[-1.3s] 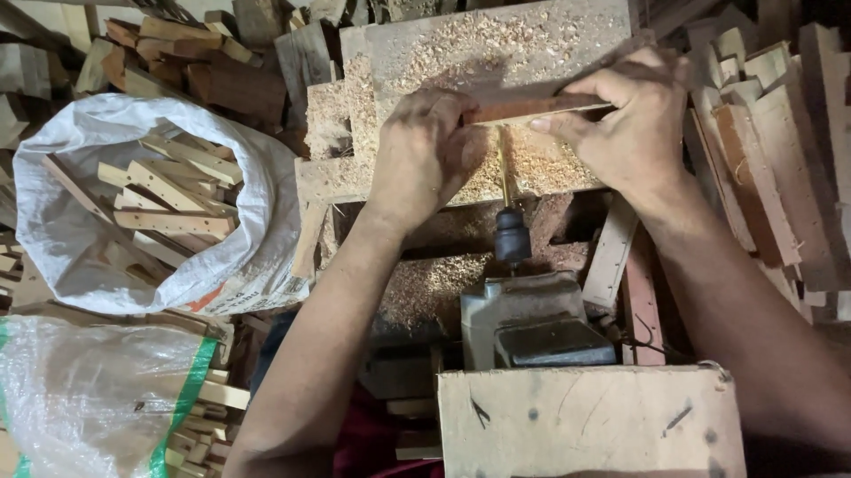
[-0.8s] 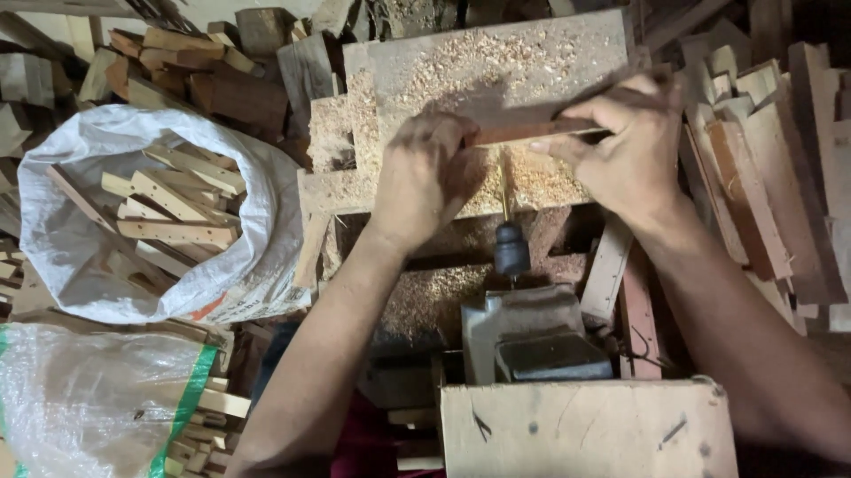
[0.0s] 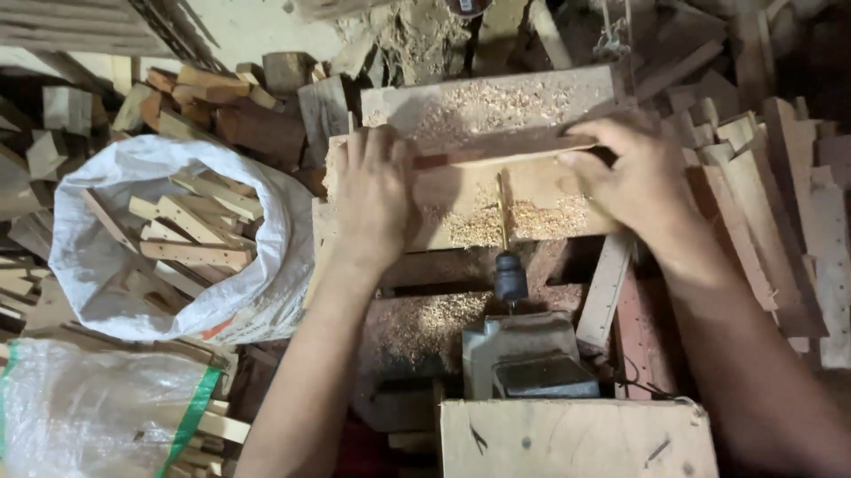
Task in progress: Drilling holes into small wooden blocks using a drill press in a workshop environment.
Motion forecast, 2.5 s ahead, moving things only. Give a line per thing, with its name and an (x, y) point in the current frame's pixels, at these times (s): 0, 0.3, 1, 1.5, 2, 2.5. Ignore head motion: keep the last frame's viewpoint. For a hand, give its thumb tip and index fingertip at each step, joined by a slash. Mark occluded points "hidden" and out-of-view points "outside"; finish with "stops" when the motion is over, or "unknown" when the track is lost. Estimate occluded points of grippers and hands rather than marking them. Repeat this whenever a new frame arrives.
thin reddish-brown wooden strip: (489, 154) (460, 160) (450, 168) stops
left hand: (398, 174)/(409, 155) (460, 170)/(457, 151) (473, 173)/(455, 158) (474, 172)/(454, 160) (474, 181)/(458, 161) (468, 191)/(462, 170)
right hand: (558, 154)/(560, 131) (537, 166)/(537, 141) (521, 164)/(516, 152) (522, 167)/(514, 153) (521, 166)/(513, 156) (517, 173)/(518, 158)

